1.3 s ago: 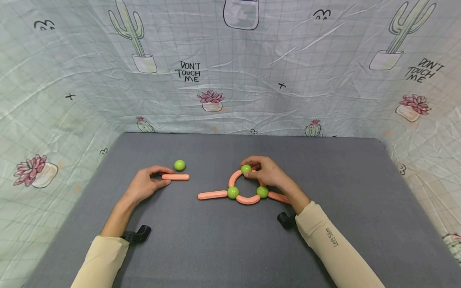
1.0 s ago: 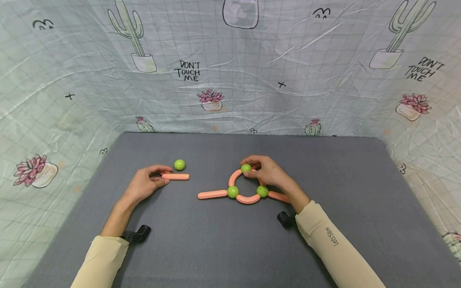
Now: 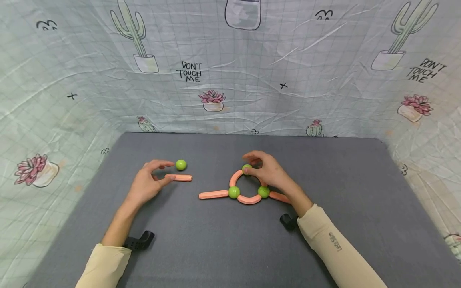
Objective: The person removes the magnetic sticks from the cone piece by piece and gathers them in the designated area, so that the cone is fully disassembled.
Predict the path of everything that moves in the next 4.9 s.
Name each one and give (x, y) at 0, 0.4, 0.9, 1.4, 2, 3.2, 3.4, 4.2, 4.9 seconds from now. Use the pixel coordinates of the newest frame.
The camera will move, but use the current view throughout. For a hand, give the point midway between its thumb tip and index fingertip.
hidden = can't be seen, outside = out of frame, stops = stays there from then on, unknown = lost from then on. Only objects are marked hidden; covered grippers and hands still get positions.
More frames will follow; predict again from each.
left hand: (173, 172) (187, 177) (203, 190) (208, 197) (208, 197) (208, 193) (207, 193) (207, 192) (203, 192)
right hand: (242, 165) (238, 171) (231, 183) (229, 191) (227, 196) stops

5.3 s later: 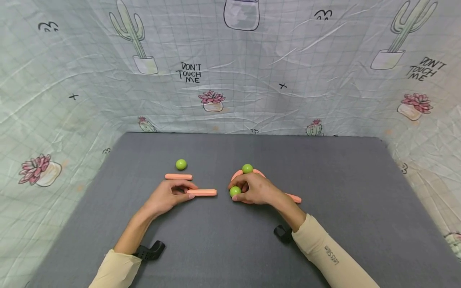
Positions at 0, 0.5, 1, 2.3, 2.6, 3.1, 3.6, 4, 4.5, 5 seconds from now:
straight peach magnetic stick: (202, 192) (190, 190) (179, 189) stops
left hand: (193, 194) (181, 191) (170, 188) (169, 186) (175, 182) (198, 178) (223, 180) (240, 186) (249, 190) (261, 193)
right hand: (229, 195) (230, 196) (230, 196) (232, 194) (241, 183) (257, 179) (267, 182) (274, 184) (278, 191) (280, 198)

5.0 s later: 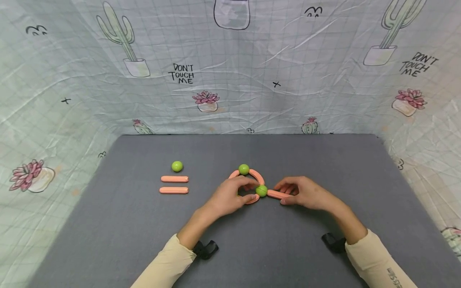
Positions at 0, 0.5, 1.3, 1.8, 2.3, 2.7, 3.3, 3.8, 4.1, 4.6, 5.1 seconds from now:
straight peach magnetic stick: (282, 195) (281, 195) (281, 194) (283, 195) (290, 185) (294, 177) (303, 172) (309, 168) stops
right hand: (276, 198) (277, 197) (279, 196) (281, 197) (290, 187) (296, 179) (305, 172) (309, 168) (310, 169) (311, 166) (303, 162)

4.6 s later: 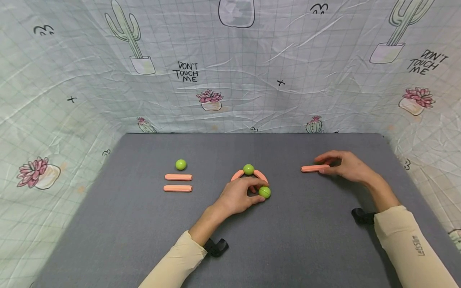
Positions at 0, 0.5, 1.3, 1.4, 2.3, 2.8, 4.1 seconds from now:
curved peach magnetic stick: (261, 176) (265, 179) (265, 183) (265, 183) (267, 188) (272, 185) (276, 181)
curved peach magnetic stick: (237, 174) (241, 170) (245, 167) (245, 167) (248, 169) stops
curved peach magnetic stick: hidden hidden (244, 193) (244, 193) (239, 194) (235, 196) (229, 201)
green magnetic ball: (249, 170) (254, 168) (260, 169) (259, 169) (262, 172) stops
green magnetic ball: (264, 192) (262, 194) (257, 194) (256, 194) (251, 197) (246, 202) (237, 210)
left hand: (265, 194) (260, 195) (256, 197) (256, 197) (253, 200) (249, 203) (247, 188)
right hand: (316, 166) (308, 162) (267, 188) (264, 190) (262, 197) (269, 194) (273, 180)

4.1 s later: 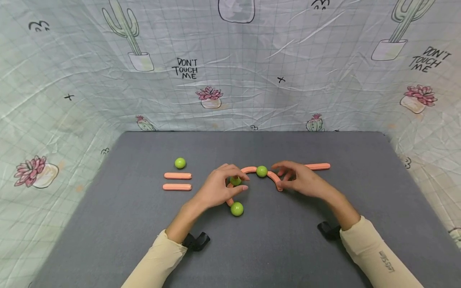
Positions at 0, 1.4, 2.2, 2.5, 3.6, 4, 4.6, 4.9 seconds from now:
curved peach magnetic stick: (276, 179) (266, 176) (264, 180) (265, 181) (279, 180) (288, 181) (307, 183) (316, 185)
curved peach magnetic stick: (248, 170) (239, 178) (236, 179) stops
curved peach magnetic stick: (229, 200) (233, 215) (233, 219) stops
green magnetic ball: (261, 171) (250, 175) stops
green magnetic ball: (236, 180) (232, 197) (230, 199) stops
green magnetic ball: (237, 209) (249, 222) (250, 225) stops
left hand: (247, 186) (249, 175) stops
right hand: (274, 178) (260, 173) (258, 178) (258, 178) (273, 184) (282, 186) (301, 185) (308, 185)

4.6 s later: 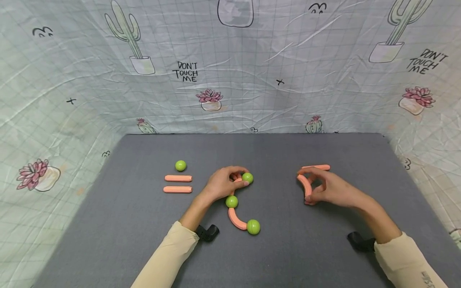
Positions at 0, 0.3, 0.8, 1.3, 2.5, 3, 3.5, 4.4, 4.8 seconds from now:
curved peach magnetic stick: (306, 184) (316, 186) (327, 188) (332, 188) stops
curved peach magnetic stick: (236, 221) (236, 221) (236, 221) (236, 221) (236, 221) (236, 221) (234, 221) (225, 217) (224, 216)
green magnetic ball: (248, 178) (248, 178) (248, 178) (248, 178) (248, 178) (248, 178) (249, 179) (254, 185) (254, 186)
green magnetic ball: (254, 226) (254, 226) (254, 226) (254, 226) (254, 226) (254, 226) (251, 228) (238, 226) (237, 227)
left hand: (248, 179) (247, 179) (247, 179) (247, 179) (239, 183) (238, 189) (239, 191) (236, 188) (237, 186)
right hand: (301, 186) (308, 186) (322, 189) (327, 189) (306, 172) (279, 175) (261, 179) (249, 187) (250, 188)

